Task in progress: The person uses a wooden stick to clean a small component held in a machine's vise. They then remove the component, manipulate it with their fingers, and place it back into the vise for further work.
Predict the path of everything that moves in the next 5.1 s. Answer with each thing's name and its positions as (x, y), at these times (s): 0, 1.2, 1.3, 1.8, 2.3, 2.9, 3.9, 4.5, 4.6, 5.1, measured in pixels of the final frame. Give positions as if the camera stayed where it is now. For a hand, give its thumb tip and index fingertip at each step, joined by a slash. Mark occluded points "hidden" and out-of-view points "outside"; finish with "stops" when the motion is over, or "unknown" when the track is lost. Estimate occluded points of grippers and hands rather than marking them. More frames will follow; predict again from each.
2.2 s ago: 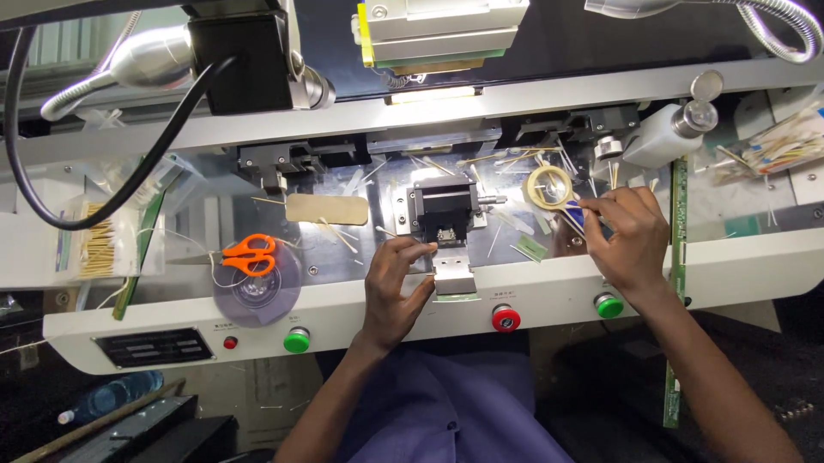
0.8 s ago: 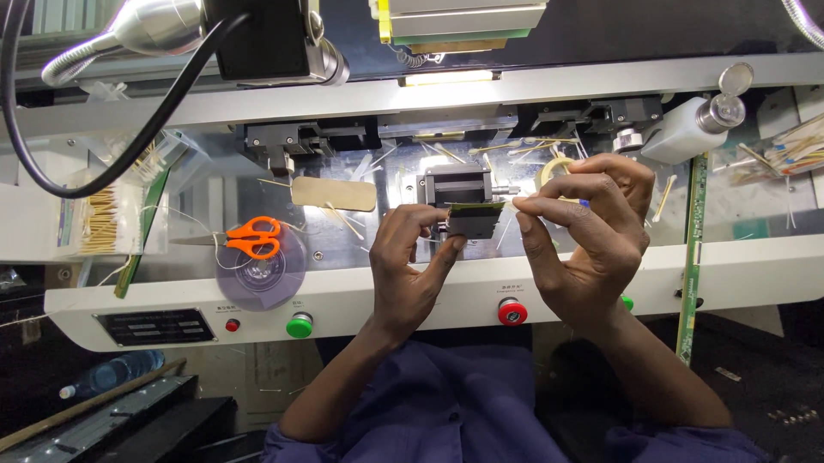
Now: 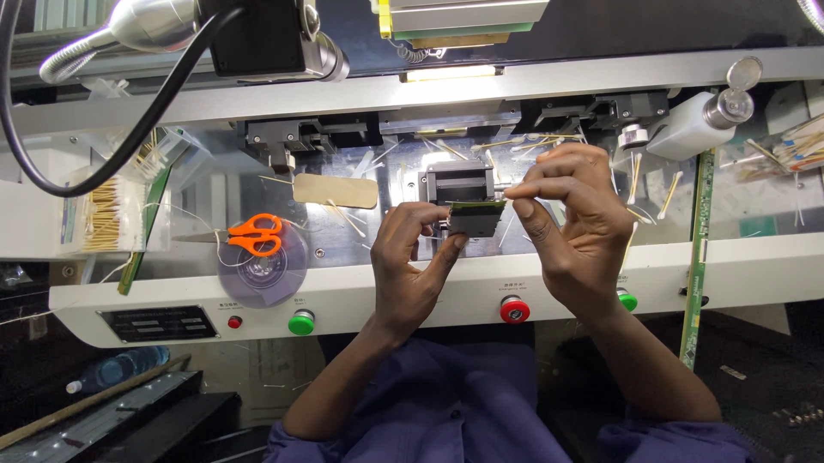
thin white tape backing strip: hidden hidden hidden hidden hidden hidden (490, 200) (478, 194) (473, 193) (452, 187)
right hand: (515, 198)/(510, 196) (511, 201)/(505, 202) (512, 200)/(506, 202) (519, 203)/(507, 201) (509, 193)/(502, 201) (504, 194)/(495, 202) (494, 189)/(485, 196) (474, 172)/(471, 182) (470, 168)/(467, 177) (443, 155)/(443, 164)

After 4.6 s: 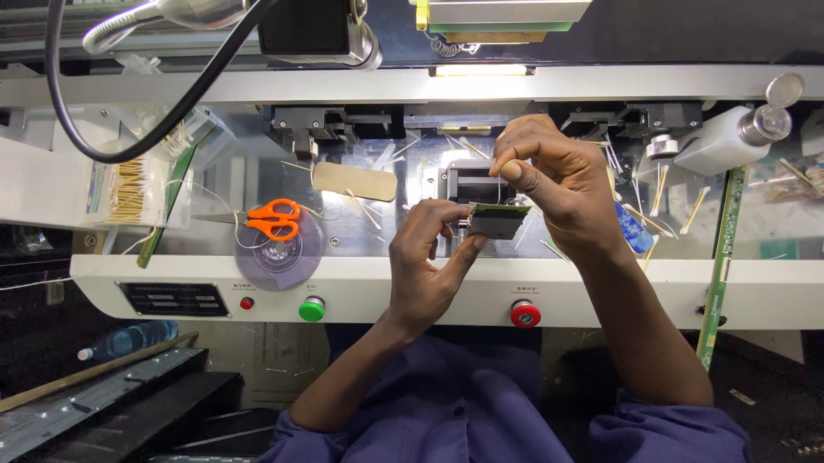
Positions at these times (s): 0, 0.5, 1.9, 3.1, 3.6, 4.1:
hinged metal clamp plate with yellow flex film: (497, 221) (496, 222) (494, 217) (502, 192) (504, 181) (503, 165)
thin white tape backing strip: (500, 190) (479, 182) (487, 217) hidden hidden hidden
left hand: (483, 232)/(474, 213) (483, 231)/(473, 212) (478, 230)/(471, 214) (488, 212)/(477, 199) (489, 203)/(477, 191) (489, 195)/(473, 194)
right hand: (499, 164)/(495, 174) (474, 149)/(472, 159) (520, 209)/(520, 223) unknown

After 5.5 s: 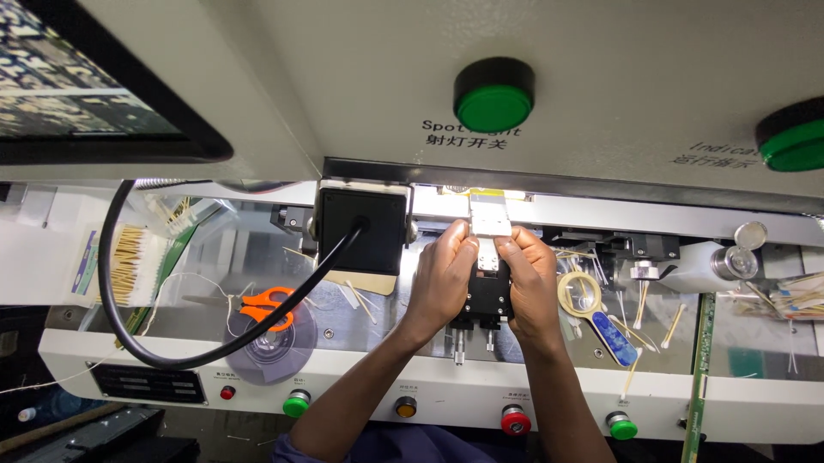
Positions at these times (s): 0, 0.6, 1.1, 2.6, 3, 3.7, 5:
translucent film strip: (542, 324) (542, 324) (542, 324) (542, 324) (542, 324) (542, 324) (545, 387)
left hand: (469, 241)/(471, 258) (471, 238)/(471, 257) (469, 241)/(470, 258) (469, 245)/(476, 255) (469, 244)/(476, 254) (454, 253)/(456, 238) (502, 408)/(509, 389)
right hand: (497, 233)/(490, 246) (496, 236)/(490, 245) (494, 237)/(488, 245) (495, 237)/(488, 244) (495, 236)/(487, 242) (613, 287)/(609, 280) (567, 369)/(557, 378)

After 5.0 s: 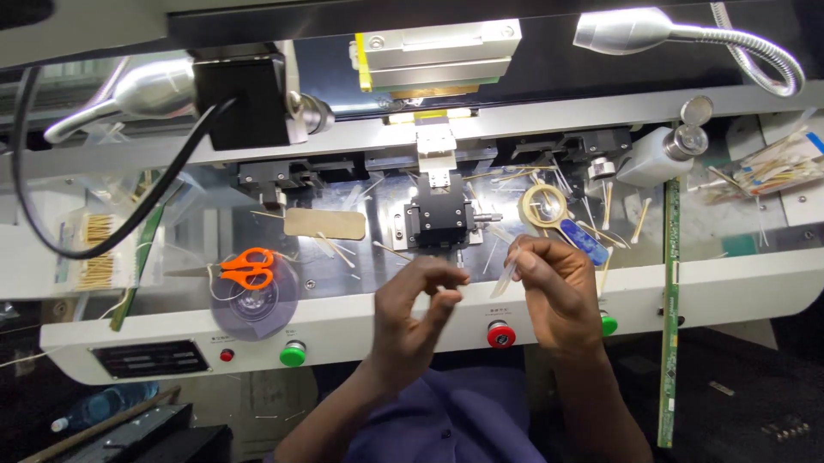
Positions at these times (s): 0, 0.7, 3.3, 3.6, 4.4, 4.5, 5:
translucent film strip: (505, 279) (469, 299) (463, 308) (454, 312) (448, 200) (448, 183) (445, 203)
left hand: (454, 291)/(466, 281) (464, 309)/(459, 314) (424, 328)/(419, 329) (422, 311)/(423, 324) (421, 197)/(416, 207) (419, 181)/(412, 192) (412, 205)/(408, 213)
right hand: (522, 258)/(516, 270) (482, 299)/(485, 307) (489, 287)/(491, 286) (480, 309)/(486, 317) (477, 190)/(482, 205) (477, 173)/(481, 186) (478, 189)/(475, 196)

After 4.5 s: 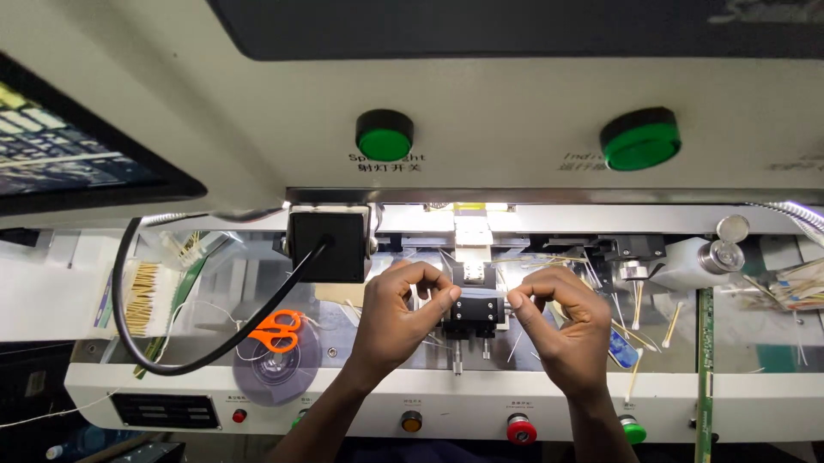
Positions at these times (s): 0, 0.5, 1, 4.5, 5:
translucent film strip: (482, 293) (477, 311) hidden hidden hidden
left hand: (454, 289)/(446, 300) (445, 313)/(441, 320) (391, 351)/(391, 360) (399, 355)/(392, 359) (388, 341)/(386, 345)
right hand: (512, 293)/(515, 305) (512, 306)/(508, 311) (516, 343)/(506, 350) unknown

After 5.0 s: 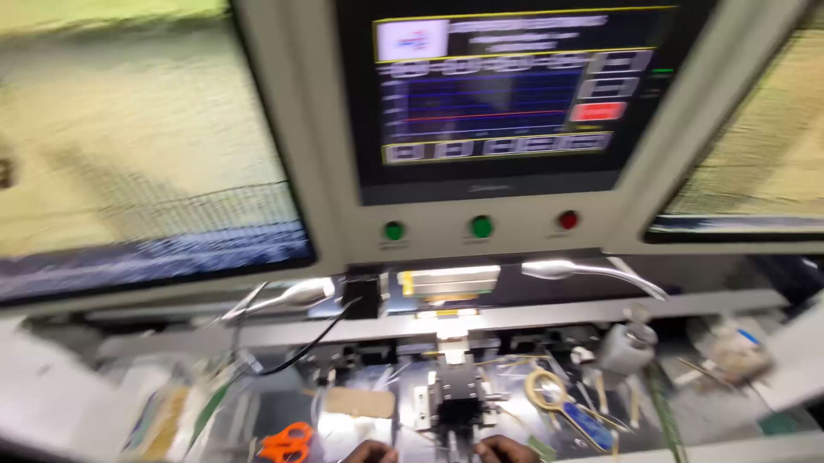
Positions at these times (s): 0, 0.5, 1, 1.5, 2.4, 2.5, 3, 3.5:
translucent film strip: hidden hidden (466, 396) (462, 359) (449, 309) stops

